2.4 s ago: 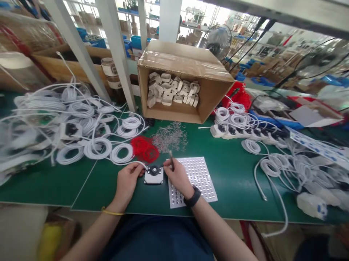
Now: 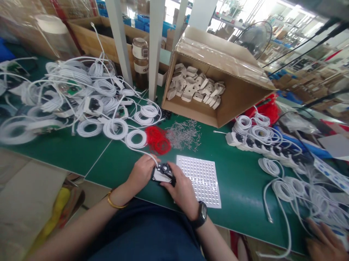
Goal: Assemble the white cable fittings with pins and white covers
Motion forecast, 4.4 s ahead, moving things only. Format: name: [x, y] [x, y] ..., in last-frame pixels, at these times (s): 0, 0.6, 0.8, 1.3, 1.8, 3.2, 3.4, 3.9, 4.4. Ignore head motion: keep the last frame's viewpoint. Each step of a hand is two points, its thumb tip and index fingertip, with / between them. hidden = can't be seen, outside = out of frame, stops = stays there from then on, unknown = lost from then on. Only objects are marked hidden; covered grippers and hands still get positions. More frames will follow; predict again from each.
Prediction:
black tweezers: hidden hidden [182, 196] [202, 181] [179, 189] hidden hidden [198, 155] hidden
left hand: [155, 163]/[161, 164] [163, 186]/[159, 191] [164, 193]/[159, 197] [149, 174]/[149, 170] [156, 162]/[159, 162] [163, 178]/[160, 163] [163, 177]/[160, 162] [162, 178]/[161, 162] [160, 176]/[160, 163]
right hand: [164, 183]/[166, 163] [161, 185]/[158, 184] [162, 192]/[160, 188] [183, 179]/[183, 180] [175, 183]/[172, 184] [196, 148]/[198, 148] [193, 148]/[193, 148] [189, 159]/[186, 159] [163, 178]/[157, 177]

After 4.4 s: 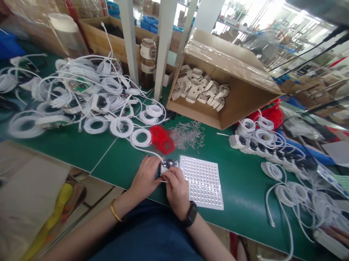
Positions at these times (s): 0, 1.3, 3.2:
white fitting with black top and coiled cable: [168, 167] [169, 169] [328, 198]
left hand: [164, 175]/[165, 162] [104, 112]/[94, 104] unknown
right hand: [168, 176]/[162, 176] [167, 176]/[169, 159] [260, 178]/[282, 170]

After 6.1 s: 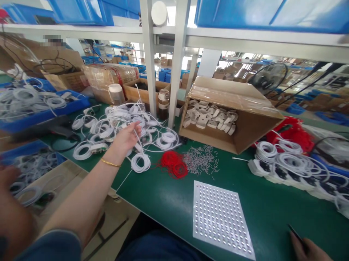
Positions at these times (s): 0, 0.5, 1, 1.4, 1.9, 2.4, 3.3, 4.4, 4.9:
white fitting with green circuit board and coiled cable: hidden [159, 145] [160, 181] [168, 197] [171, 202] [174, 202] [175, 193] [175, 200] [177, 196]
black tweezers: hidden hidden [175, 165] [186, 188] [183, 192] [184, 191] [185, 190] hidden hidden
left hand: [135, 123]/[139, 124] [139, 111]/[145, 107] [137, 170]/[135, 182] [157, 186]/[162, 182] [173, 210]/[168, 184] [148, 234]/[155, 217] [170, 204]/[171, 176] [174, 207]/[178, 186] [175, 207]/[181, 185]

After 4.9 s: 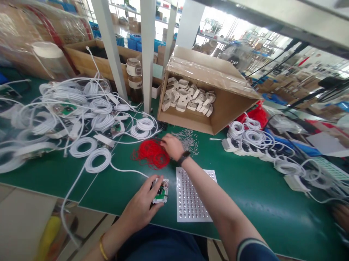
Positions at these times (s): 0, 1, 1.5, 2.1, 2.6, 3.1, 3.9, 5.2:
white fitting with green circuit board and coiled cable: [160, 190] [163, 187] [164, 184] [166, 180] [160, 186] [161, 186] [160, 188] [163, 186]
black tweezers: hidden [273, 185] [237, 166] [194, 206] [168, 179] [174, 173] [160, 170] hidden
thin red sealing ring: hidden [232, 173] [217, 184] [175, 214] [160, 183] [162, 182] [160, 186] hidden
left hand: [159, 201]/[163, 178] [167, 195]/[159, 175] unknown
right hand: [164, 143]/[162, 144] [259, 182]/[255, 186] [236, 173]/[236, 174] [197, 202]/[194, 203] [165, 181]/[164, 182] [170, 176]/[171, 180] [158, 174]/[160, 178] unknown

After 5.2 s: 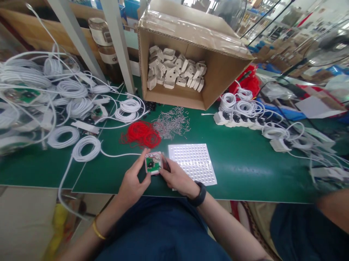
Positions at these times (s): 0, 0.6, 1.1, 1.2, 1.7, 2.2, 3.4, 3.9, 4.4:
black tweezers: hidden [161, 112] [157, 104] [170, 115] [157, 172] [152, 166] [194, 165] [186, 163] [179, 162]
left hand: [150, 171]/[147, 150] [151, 171]/[151, 153] [150, 174]/[151, 153] [151, 173]/[152, 152] [153, 172]/[153, 153] [154, 171]/[154, 154] [159, 171]/[153, 153] [158, 172]/[151, 153] [157, 173]/[150, 153]

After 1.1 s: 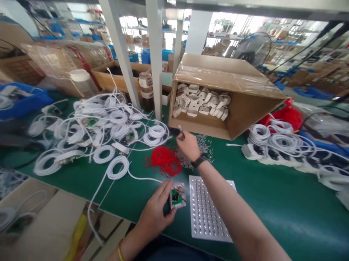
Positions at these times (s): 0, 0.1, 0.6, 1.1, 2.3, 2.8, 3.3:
black tweezers: [181, 132] [194, 145] [177, 206] [172, 197] [220, 207] [210, 203] [203, 201]
left hand: [169, 205]/[173, 181] [170, 204]/[173, 181] [173, 204]/[174, 181] [174, 204]/[175, 183] [179, 205]/[173, 181] [178, 206]/[173, 181] [177, 207]/[172, 181]
right hand: [180, 140]/[178, 140] [184, 154]/[183, 153] [178, 199]/[174, 197] [176, 197]/[174, 193] [209, 200]/[211, 203] [206, 201]/[207, 202] [196, 198]/[197, 198]

